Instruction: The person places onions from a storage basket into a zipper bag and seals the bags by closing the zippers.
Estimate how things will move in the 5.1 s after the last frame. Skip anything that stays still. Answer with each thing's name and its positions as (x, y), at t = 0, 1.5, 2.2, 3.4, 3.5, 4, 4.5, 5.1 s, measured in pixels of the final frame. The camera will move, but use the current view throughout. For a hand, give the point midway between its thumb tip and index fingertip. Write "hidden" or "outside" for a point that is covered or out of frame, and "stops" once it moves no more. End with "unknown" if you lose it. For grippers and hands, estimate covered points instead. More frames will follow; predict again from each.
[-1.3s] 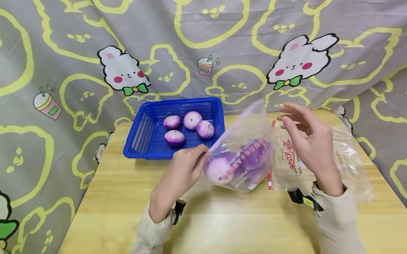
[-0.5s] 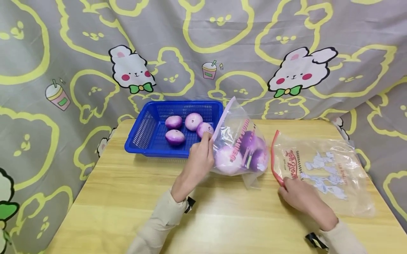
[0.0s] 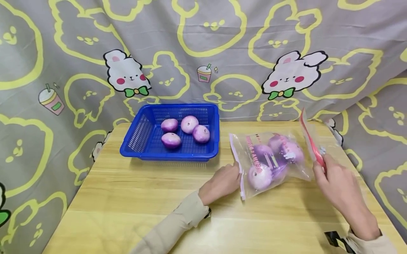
clear pink-zipper bag of onions: (268, 162) (280, 147) stops
clear red-zipper bag: (321, 150) (179, 166) (182, 164) (193, 146) (193, 144) (201, 154) (205, 163) (202, 158)
left hand: (241, 170) (200, 160) (214, 169) (179, 148) (184, 152) (199, 155) (198, 161) (196, 154)
right hand: (324, 167) (216, 174) (213, 160) (254, 145) (252, 148) (239, 148) (257, 161) (259, 162)

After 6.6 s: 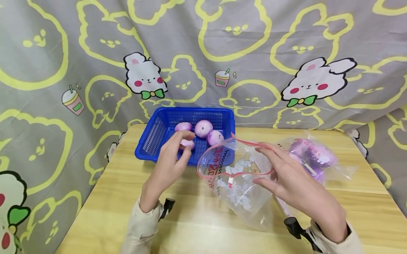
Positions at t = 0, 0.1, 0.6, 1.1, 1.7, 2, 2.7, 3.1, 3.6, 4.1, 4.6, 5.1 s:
purple onion: (187, 145) (187, 145) (187, 145) (188, 143) (190, 144) (187, 144) (188, 148) (189, 146) (190, 149) (187, 143) (187, 137) (192, 133)
left hand: (192, 142) (193, 141) (191, 138) (186, 141) (187, 146) (184, 146) (185, 144) (187, 144) (190, 148) (188, 142) (187, 137) (191, 135)
right hand: (254, 165) (258, 164) (258, 163) (256, 166) (257, 170) (262, 168) (259, 173) (258, 169) (254, 170) (256, 177) (260, 182) (261, 181)

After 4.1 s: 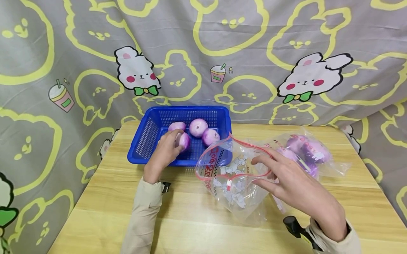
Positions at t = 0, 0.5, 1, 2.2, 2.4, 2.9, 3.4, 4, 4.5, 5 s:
clear red-zipper bag: (236, 179) (237, 178) (237, 178) (244, 185) (244, 184) (245, 179) (245, 172) (250, 176) stops
purple onion: (182, 141) (182, 135) (187, 131) (226, 158) (224, 157) (227, 152) (252, 192) (255, 201) (260, 194) (265, 198)
left hand: (183, 139) (182, 134) (186, 133) (227, 166) (225, 163) (218, 166) (214, 163) (219, 177) (204, 139) (212, 137)
right hand: (252, 175) (257, 180) (257, 180) (256, 183) (257, 182) (259, 175) (267, 170) (278, 170) (280, 168) (282, 170)

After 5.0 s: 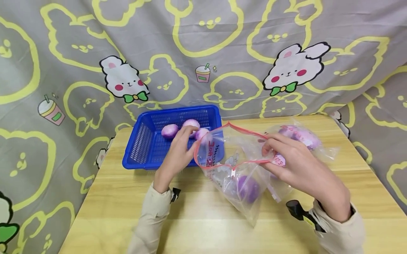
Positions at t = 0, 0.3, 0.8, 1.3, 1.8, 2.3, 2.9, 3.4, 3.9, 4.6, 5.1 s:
clear red-zipper bag: (234, 169) (236, 169) (235, 169) (232, 170) (232, 171) (230, 172) (228, 172) stops
purple onion: (248, 188) (249, 188) (250, 186) (246, 186) (246, 187) (244, 187) (243, 187) (242, 187) stops
purple onion: (203, 135) (203, 135) (205, 135) (203, 136) (203, 139) (203, 141) (204, 140) (204, 137) (199, 130) (192, 123) (190, 120)
left hand: (200, 135) (209, 136) (209, 139) (204, 139) (205, 140) (206, 140) (207, 138) (209, 135) (202, 126) (195, 120) (191, 117)
right hand: (264, 161) (265, 161) (262, 161) (259, 160) (258, 161) (255, 162) (253, 162) (252, 162) stops

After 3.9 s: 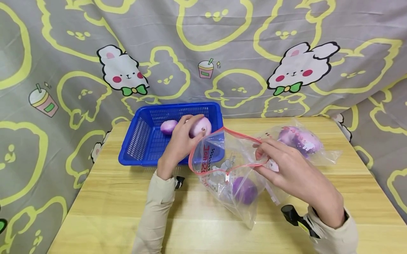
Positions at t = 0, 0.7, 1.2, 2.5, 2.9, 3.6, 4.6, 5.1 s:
clear red-zipper bag: (230, 174) (229, 173) (228, 173) (231, 173) (232, 173) (234, 170) (233, 164) (232, 165)
purple onion: (245, 190) (244, 190) (243, 189) (242, 188) (243, 187) (249, 182) (246, 187) (248, 188)
purple onion: (200, 128) (194, 121) (193, 118) (211, 136) (211, 143) (208, 149) (245, 163) (246, 164)
left hand: (204, 124) (198, 117) (194, 115) (217, 136) (219, 144) (216, 151) (207, 141) (193, 124)
right hand: (257, 165) (255, 164) (254, 164) (253, 164) (254, 163) (257, 159) (263, 156) (262, 155)

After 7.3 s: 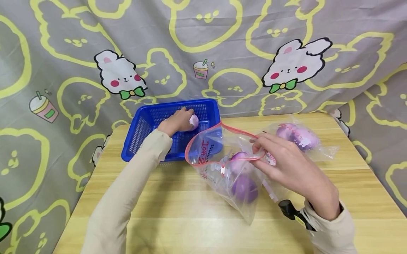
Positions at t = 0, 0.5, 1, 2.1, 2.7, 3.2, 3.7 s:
purple onion: (191, 122) (191, 124) (190, 130) (188, 138) (187, 133) (173, 126) (165, 128)
left hand: (194, 119) (194, 116) (192, 123) (191, 135) (189, 131) (175, 124) (166, 129)

